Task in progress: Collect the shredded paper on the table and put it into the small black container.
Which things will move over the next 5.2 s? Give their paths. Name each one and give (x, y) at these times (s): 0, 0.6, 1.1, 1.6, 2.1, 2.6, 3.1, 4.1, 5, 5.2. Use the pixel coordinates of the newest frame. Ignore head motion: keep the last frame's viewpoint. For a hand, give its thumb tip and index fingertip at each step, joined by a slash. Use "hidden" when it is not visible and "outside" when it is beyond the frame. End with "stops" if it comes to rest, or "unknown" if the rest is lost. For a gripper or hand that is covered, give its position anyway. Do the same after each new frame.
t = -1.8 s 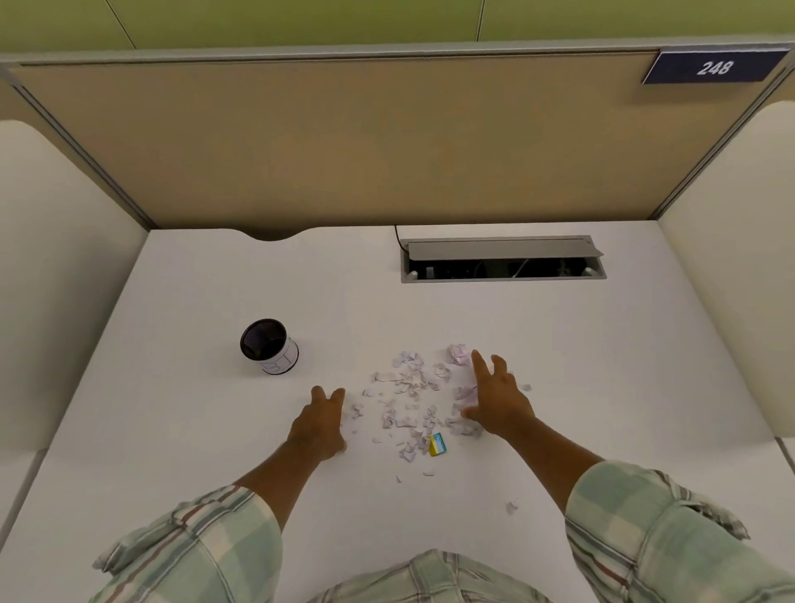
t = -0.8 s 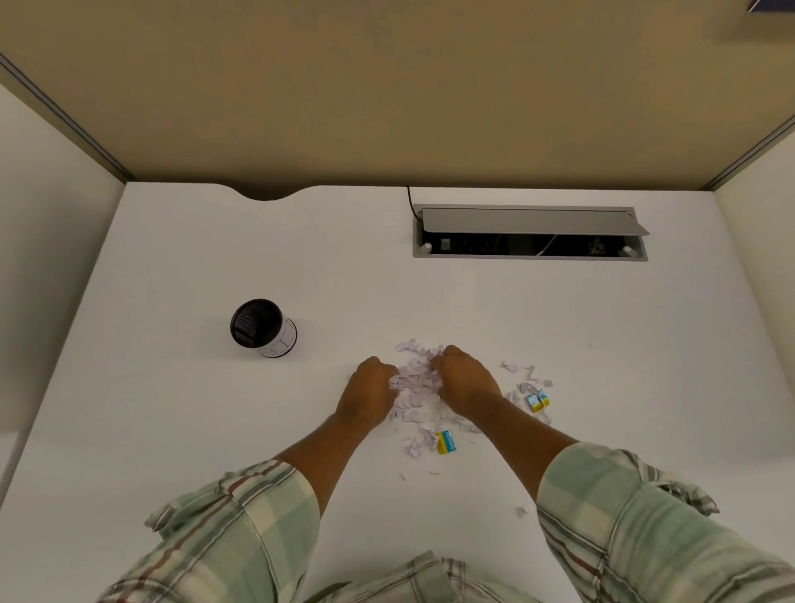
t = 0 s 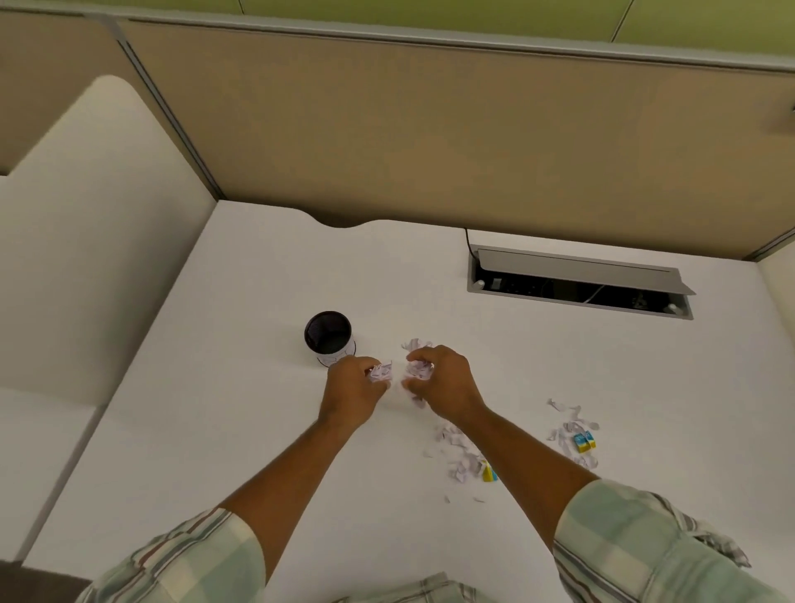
shredded white paper: (400, 370) (339, 327) (324, 331) (321, 330) (332, 338) (332, 338) (332, 338) (435, 411) (419, 430) (400, 405)
left hand: (388, 384)/(379, 389) (335, 344)/(322, 340) (328, 358)/(316, 329) (321, 345)/(310, 324) (318, 345)/(303, 323) (306, 382)/(309, 374) (337, 391)/(335, 387) (407, 418)/(407, 401) (398, 429)/(399, 435) (383, 407)/(386, 410)
right hand: (406, 382)/(411, 359) (336, 335)/(340, 320) (316, 340)/(313, 316) (321, 339)/(312, 333) (353, 331)/(350, 328) (390, 361)/(386, 365) (390, 398)/(388, 397) (458, 434)/(453, 427) (455, 434)/(445, 436) (429, 415)/(422, 411)

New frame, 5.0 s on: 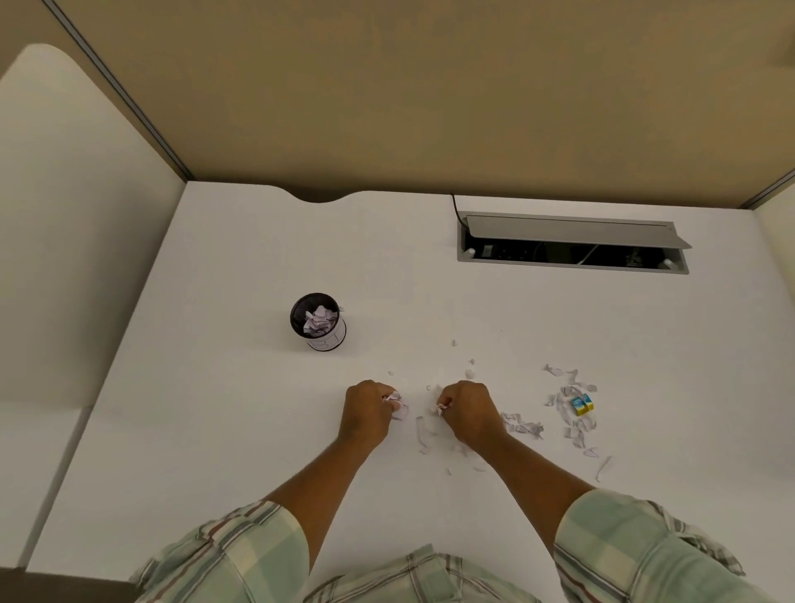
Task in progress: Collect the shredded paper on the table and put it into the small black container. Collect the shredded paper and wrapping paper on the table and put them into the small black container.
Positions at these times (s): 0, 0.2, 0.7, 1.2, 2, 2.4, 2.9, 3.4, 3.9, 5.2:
shredded white paper: (416, 405) (395, 383) (328, 307) (314, 319) (322, 334) (331, 320) (464, 428) (464, 428) (496, 418) (474, 432)
blue and yellow wrapper: (581, 403) (581, 403) (581, 403) (581, 403) (581, 403) (581, 403) (581, 403) (579, 402) (577, 400) (491, 439)
left hand: (394, 407)/(396, 413) (377, 387)/(380, 389) (311, 307)/(314, 308) (283, 316)/(281, 310) (287, 333)/(297, 322) (292, 322)/(296, 322) (333, 375)/(323, 367) (437, 431)/(408, 404) (498, 442)/(450, 412) (478, 437)/(475, 433)
right hand: (453, 408)/(443, 411) (425, 391)/(418, 387) (335, 315)/(328, 311) (309, 317)/(312, 317) (309, 331)/(312, 335) (338, 314)/(328, 311) (440, 362)/(431, 355) (578, 395)/(574, 378) (562, 410)/(580, 384) (494, 439)/(496, 431)

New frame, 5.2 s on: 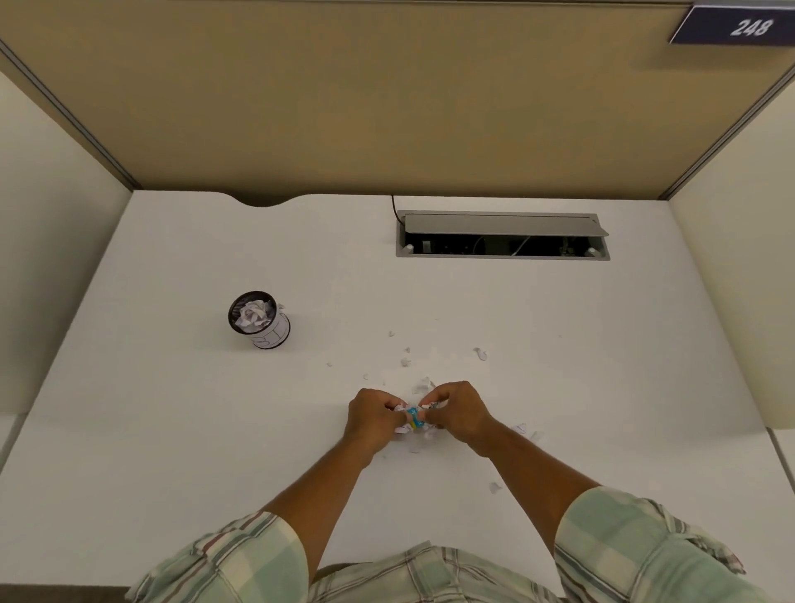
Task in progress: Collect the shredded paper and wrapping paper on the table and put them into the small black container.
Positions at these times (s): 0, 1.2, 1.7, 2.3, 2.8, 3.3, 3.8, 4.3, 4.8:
shredded white paper: (416, 419) (289, 319) (266, 313) (249, 320) stops
blue and yellow wrapper: (412, 419) (271, 318) hidden hidden hidden (241, 317) stops
blue and yellow wrapper: (421, 420) hidden hidden hidden hidden hidden (268, 311) (260, 312) (260, 312)
left hand: (407, 419)/(404, 415) (262, 319)/(259, 322) (234, 301)/(239, 301) (218, 322)/(224, 313) (223, 325)/(231, 316) (228, 327)/(223, 318) (231, 324)/(226, 312) (207, 316)/(218, 308) (239, 359)/(222, 314)
right hand: (422, 419)/(425, 412) (263, 319)/(268, 315) (251, 311)/(256, 306) (234, 321)/(243, 324) (238, 318)/(244, 321) (250, 320)/(246, 323) (247, 352)/(244, 323) (260, 288)/(255, 288) (286, 299)/(254, 286)

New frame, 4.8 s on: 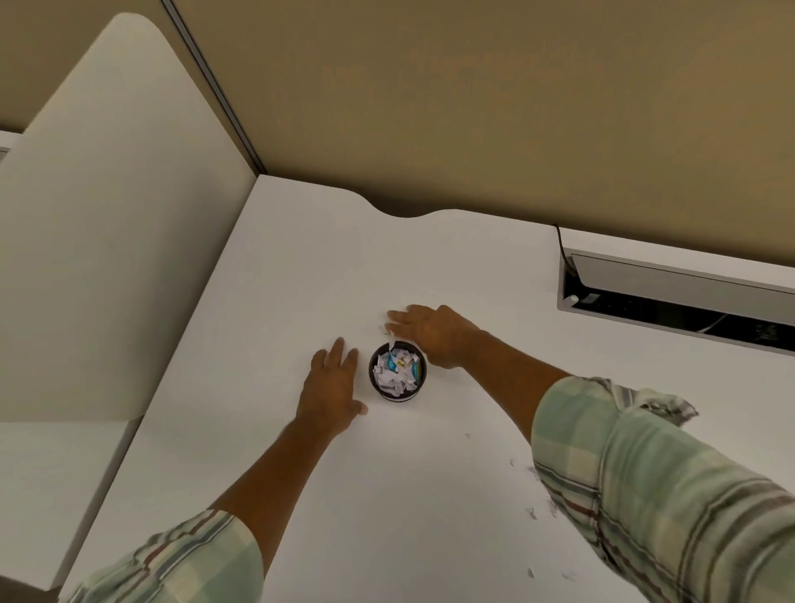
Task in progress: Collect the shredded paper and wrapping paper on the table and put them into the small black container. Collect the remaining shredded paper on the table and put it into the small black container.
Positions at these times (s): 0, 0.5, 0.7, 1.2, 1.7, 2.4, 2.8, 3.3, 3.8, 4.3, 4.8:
shredded white paper: (397, 372) (397, 372) (397, 372) (397, 372) (389, 377) (559, 500) (559, 500) (559, 500) (586, 522) (585, 522) (577, 504)
left hand: (365, 406)/(349, 347) (363, 405)/(350, 345) (364, 404)/(351, 345) (365, 409)/(351, 347) (362, 408)/(349, 355) (401, 482)/(378, 434) (492, 536)/(465, 478) (552, 583)/(542, 559) (552, 535)/(562, 538) outside (568, 515)/(568, 515)
right hand: (425, 344)/(390, 321) (420, 352)/(381, 327) (407, 356)/(387, 345) (442, 336)/(434, 333) (411, 366)/(402, 378) (582, 453)/(573, 449) (754, 578)/(745, 580) (703, 594)/(714, 589) (680, 567)/(670, 561) outside (622, 526)/(615, 509)

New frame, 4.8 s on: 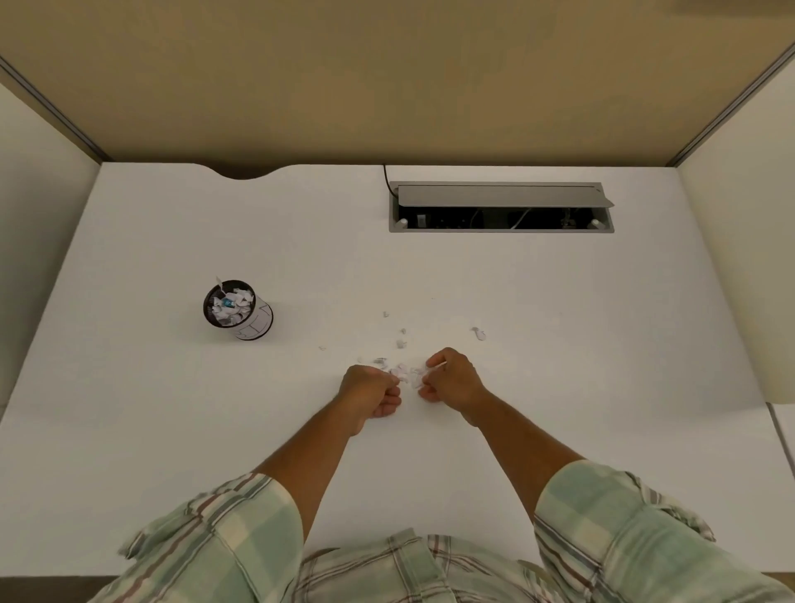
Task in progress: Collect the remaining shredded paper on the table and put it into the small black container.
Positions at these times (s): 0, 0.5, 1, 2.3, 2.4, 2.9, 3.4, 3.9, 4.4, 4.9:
shredded white paper: (407, 375) (409, 374) (404, 375) (399, 376) (399, 376) (400, 380) (400, 380) (401, 382) (391, 383) (389, 388)
left hand: (394, 382)/(398, 384) (325, 352)/(319, 342) (380, 367)/(387, 361) (390, 380)/(397, 377) (389, 382)/(394, 370) (366, 360)/(355, 324) (361, 368)/(356, 335) (384, 393)/(374, 363) (389, 383)/(388, 391) (383, 394)/(386, 398)
right hand: (434, 379)/(431, 369) (489, 332)/(482, 331) (430, 377)/(418, 368) (414, 381)/(408, 374) (418, 380)/(411, 372) (443, 325)/(431, 290) (444, 392)/(422, 350) (417, 400)/(426, 361) (402, 384)/(399, 383) (403, 390)/(397, 393)

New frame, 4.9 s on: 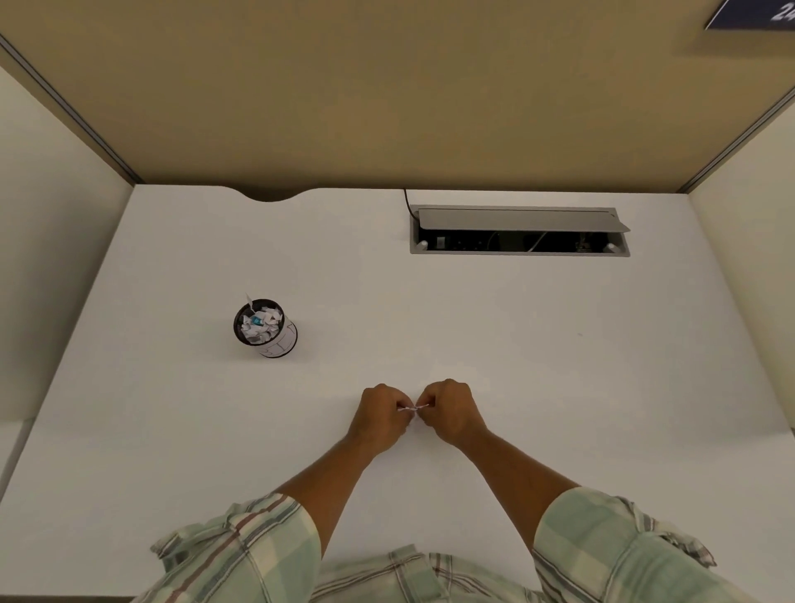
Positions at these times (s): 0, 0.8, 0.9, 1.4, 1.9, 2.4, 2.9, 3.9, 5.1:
shredded white paper: (414, 408) (264, 321) (251, 313) (254, 319) stops
left hand: (407, 414)/(410, 418) (258, 324)/(261, 323) (247, 317)/(251, 315) (238, 319)/(245, 327) (241, 325)/(239, 330) (330, 373)/(332, 378) (414, 434)/(404, 414) (419, 422)/(420, 421) (253, 340)/(255, 341)
right hand: (427, 411)/(421, 413) (271, 324)/(270, 322) (261, 315)/(259, 314) (272, 311)/(265, 314) (283, 310)/(280, 308) (419, 369)/(415, 367) (433, 403)/(438, 388) (433, 398)/(431, 405) (287, 326)/(279, 330)

